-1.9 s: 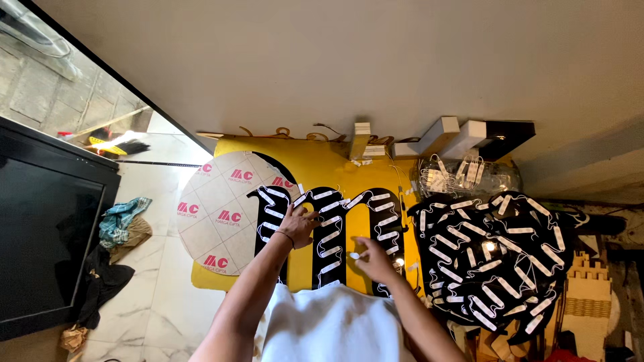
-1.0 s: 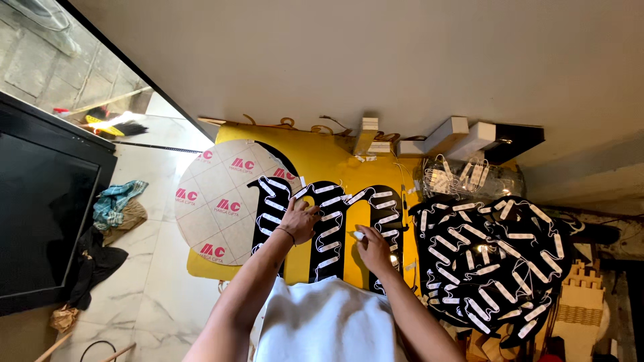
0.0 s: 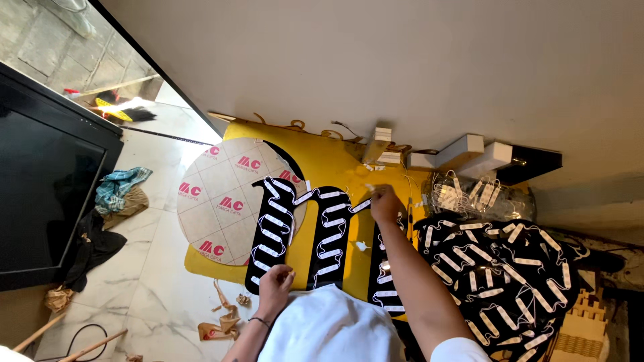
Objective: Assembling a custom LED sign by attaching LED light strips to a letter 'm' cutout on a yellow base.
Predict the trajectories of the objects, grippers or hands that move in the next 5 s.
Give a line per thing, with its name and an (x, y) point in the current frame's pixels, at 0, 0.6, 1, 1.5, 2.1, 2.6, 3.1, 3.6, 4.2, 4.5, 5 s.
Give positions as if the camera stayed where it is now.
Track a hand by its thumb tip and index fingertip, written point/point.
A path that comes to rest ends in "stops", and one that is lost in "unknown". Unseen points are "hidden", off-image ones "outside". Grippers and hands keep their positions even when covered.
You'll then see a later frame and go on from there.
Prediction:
black letter 'm' cutout with LED strips: (330, 240) (330, 240) (330, 240) (331, 238) (333, 239) (330, 241) (332, 239) (317, 241) (297, 247) stops
small white glue bottle: (371, 188) (369, 211) (367, 227) (365, 247) (410, 281) (415, 265) (402, 274) (390, 281) (389, 275) (402, 253) (415, 283)
left hand: (293, 272)/(293, 273) (335, 246)/(336, 224) (301, 255)/(298, 230) (270, 268)/(257, 252) (264, 259)/(250, 247) (268, 252)/(252, 243) (264, 243)/(254, 241) (243, 257)/(241, 262) (231, 287)/(232, 295) stops
right hand: (375, 190)/(377, 188) (358, 215)/(351, 208) (373, 236)/(366, 222) (359, 249)/(359, 239) (403, 280)/(409, 271) (408, 265)/(421, 258) (389, 298)/(408, 292) (382, 282)/(395, 280) (378, 272)/(395, 268) (393, 249)/(401, 243) (404, 281)/(403, 279)

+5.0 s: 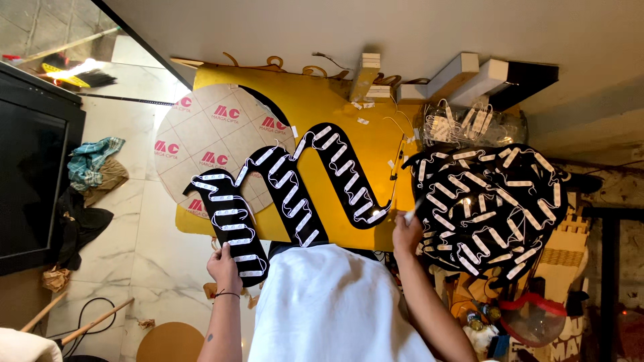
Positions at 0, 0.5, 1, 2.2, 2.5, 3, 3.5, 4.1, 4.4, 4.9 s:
black letter 'm' cutout with LED strips: (289, 196) (288, 196) (281, 199) (264, 199) (265, 191) (268, 184) (289, 174) (291, 172) (291, 172) (296, 171)
small white glue bottle: (410, 216) (386, 198) (352, 176) (331, 136) (312, 115) (292, 111) (356, 165) (401, 211) stops
left hand: (227, 242)/(230, 249) (225, 243)/(227, 249) (219, 251)/(221, 257) (210, 266)/(213, 271) (227, 261)/(233, 267) (259, 259)/(264, 266) (308, 255)/(305, 258) (232, 202)/(235, 198) (239, 155)/(228, 139) (269, 182)/(279, 150)
right hand: (399, 216)/(398, 214) (379, 195)/(380, 194) (346, 176)/(350, 172) (322, 141)/(324, 142) (303, 119)/(307, 122) (285, 114)/(285, 108) (347, 167)/(342, 167) (390, 208)/(399, 203) (390, 211)/(406, 206) (328, 246)/(324, 252)

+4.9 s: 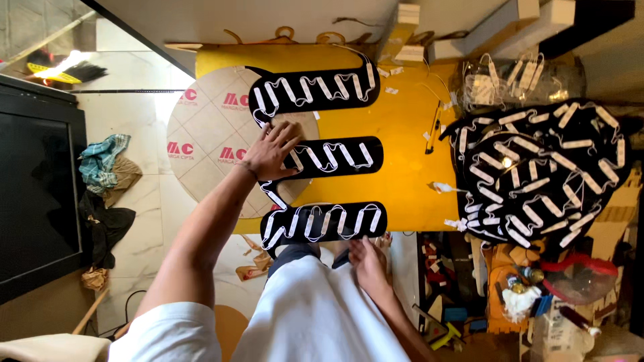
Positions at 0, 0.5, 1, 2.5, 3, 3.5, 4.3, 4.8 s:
black letter 'm' cutout with LED strips: (322, 158) (322, 158) (322, 162) (303, 161) stops
small white glue bottle: (442, 187) (442, 187) (442, 187) (442, 187) (425, 173) (409, 155) (398, 127) (394, 128)
left hand: (295, 173)/(301, 137) (287, 186)/(291, 149) (297, 203)/(296, 167) (315, 194)/(312, 171) (356, 154)/(361, 129) (358, 148)/(363, 120) (362, 141)/(365, 118) (360, 140)/(364, 119)
right hand: (364, 232)/(360, 238) (380, 223)/(380, 225) (404, 203)/(409, 200) (430, 211)/(451, 205) (419, 173)/(423, 166) (403, 155)/(402, 149) (406, 123)/(399, 132) (401, 124)/(397, 134)

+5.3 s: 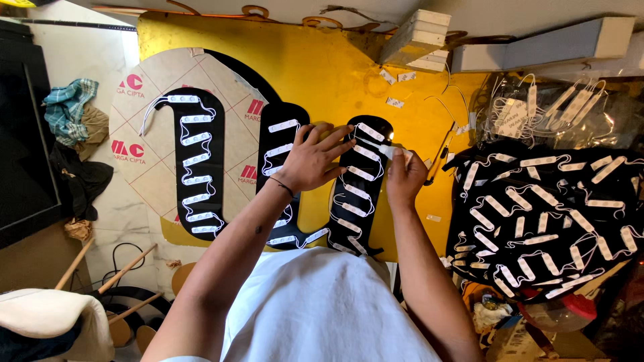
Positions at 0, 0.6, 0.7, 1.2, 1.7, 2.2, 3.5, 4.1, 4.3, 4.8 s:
left hand: (346, 167)/(354, 142) (362, 165)/(354, 133) (362, 164)/(355, 136) (351, 161)/(352, 136) (355, 147)/(362, 140) (358, 151)/(360, 132) (358, 155)/(360, 138) (353, 171)/(366, 142) (360, 180)/(362, 149) (364, 174)/(365, 145)
right hand: (399, 150)/(390, 160) (409, 152)/(400, 154) (404, 155)/(400, 150) (383, 159)/(387, 157) stops

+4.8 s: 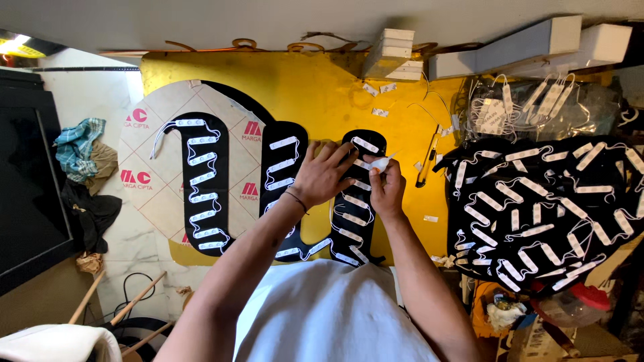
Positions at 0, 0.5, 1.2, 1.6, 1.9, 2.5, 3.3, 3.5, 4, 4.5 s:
small white glue bottle: (379, 164) (397, 177) (396, 172) (397, 171) (395, 170) (396, 170) (395, 172) (395, 173) (396, 172) (408, 183)
right hand: (372, 168)/(377, 164) (398, 182)/(396, 182) (403, 172)/(398, 178) (403, 172)/(397, 179) (404, 171)/(397, 180) (404, 171)/(397, 179) (402, 172)/(396, 180) (403, 173)/(397, 179) (403, 173)/(397, 181) (399, 190)/(403, 184)

